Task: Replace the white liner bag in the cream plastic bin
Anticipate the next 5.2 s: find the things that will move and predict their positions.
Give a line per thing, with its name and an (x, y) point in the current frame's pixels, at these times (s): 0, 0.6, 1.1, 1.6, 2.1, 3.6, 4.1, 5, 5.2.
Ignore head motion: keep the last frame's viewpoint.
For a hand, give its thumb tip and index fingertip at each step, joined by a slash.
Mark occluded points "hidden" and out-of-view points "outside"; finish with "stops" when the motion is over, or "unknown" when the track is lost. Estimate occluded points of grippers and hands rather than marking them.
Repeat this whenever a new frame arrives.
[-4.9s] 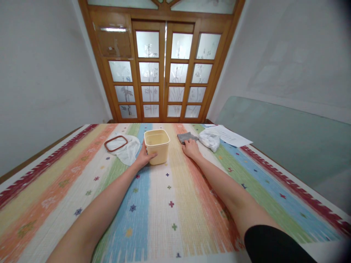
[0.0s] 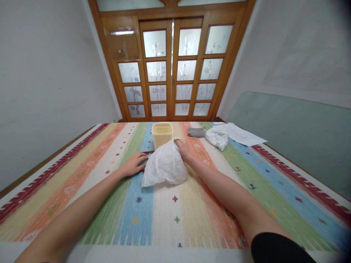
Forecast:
white liner bag: (165, 166) (167, 163) (153, 154) (155, 151) (161, 157) (161, 159) (163, 166) (167, 161) (164, 158)
brown plastic rim ring: (146, 153) (131, 150) stops
left hand: (146, 165)/(150, 160) (155, 176)/(160, 157) (136, 147)/(135, 145) (124, 140)/(124, 141) (155, 170)/(157, 150) (148, 165)/(149, 163) (156, 171)/(160, 170) (164, 168)/(168, 155) (158, 164)/(163, 159)
right hand: (174, 138)/(177, 144) (176, 141)/(176, 145) (183, 155)/(181, 154) (185, 144)/(181, 140) (178, 142)/(177, 143) (194, 150)/(192, 146) (170, 173)/(163, 159) (181, 158)/(178, 157) (183, 153)/(179, 153)

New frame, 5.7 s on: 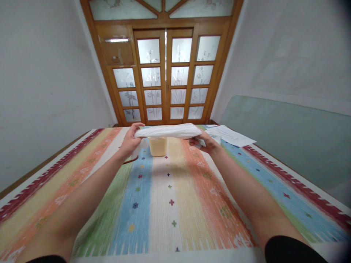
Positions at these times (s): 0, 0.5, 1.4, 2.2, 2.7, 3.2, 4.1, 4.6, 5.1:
white liner bag: (167, 131) (171, 114) (163, 126) (161, 131) (162, 128) (159, 128) (159, 137) (159, 134) (158, 138)
right hand: (191, 134)/(188, 132) (186, 106)/(183, 113) (165, 117)/(166, 115) (161, 125)/(160, 123) (166, 122)/(168, 125) (164, 120)/(166, 122) (166, 129)/(160, 125) (172, 126)/(168, 125) unknown

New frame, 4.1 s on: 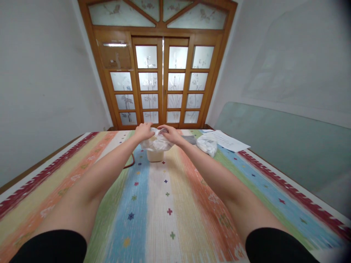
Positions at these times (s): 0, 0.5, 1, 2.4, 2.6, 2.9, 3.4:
cream plastic bin: (156, 151) (156, 151) (156, 151) (157, 156) stops
white liner bag: (156, 142) (156, 138) (155, 142) (157, 150) (156, 152) stops
left hand: (153, 133)/(152, 125) (144, 126)/(146, 126) (143, 136)/(144, 138) (152, 136)/(155, 135) (151, 140)/(154, 136) (151, 145)/(155, 137) (148, 138)/(152, 135)
right hand: (164, 133)/(158, 129) (169, 131)/(166, 129) unknown

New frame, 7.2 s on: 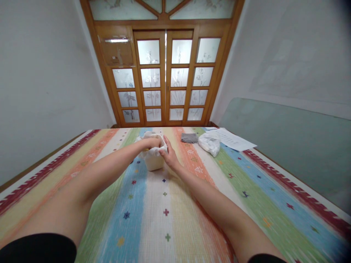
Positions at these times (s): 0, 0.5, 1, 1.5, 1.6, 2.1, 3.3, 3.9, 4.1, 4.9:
left hand: (159, 153)/(160, 152) (154, 149)/(155, 152) (154, 154)/(152, 154) (155, 151)/(154, 150) (155, 151)/(154, 151) (151, 138)/(153, 140) (143, 137)/(144, 132) (138, 132)/(138, 132) (145, 132)/(143, 129) (135, 135)/(137, 134)
right hand: (158, 151)/(163, 136) (160, 151)/(163, 138) (155, 151)/(157, 144) (157, 153)/(159, 142) (158, 153)/(160, 142) (157, 154)/(157, 145) (157, 154)/(157, 149) (157, 154)/(157, 149) (157, 154)/(157, 149) (158, 155)/(158, 145)

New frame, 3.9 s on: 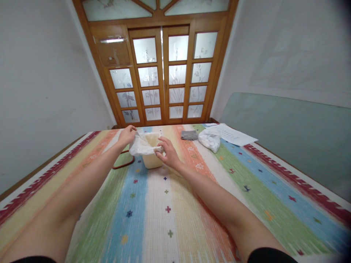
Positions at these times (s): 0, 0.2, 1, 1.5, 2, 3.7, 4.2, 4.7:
white liner bag: (147, 145) (147, 146) (148, 147) (149, 149) (154, 153) stops
left hand: (138, 132)/(138, 131) (145, 132)/(142, 128) (134, 135)/(137, 134) (140, 144)/(140, 137) (152, 157)/(140, 138) stops
right hand: (157, 153)/(157, 148) (157, 153)/(157, 148) (158, 153)/(158, 144) (152, 137)/(150, 139) (147, 155)/(146, 158) (149, 158)/(148, 159) (146, 153)/(147, 156) (146, 153)/(146, 155)

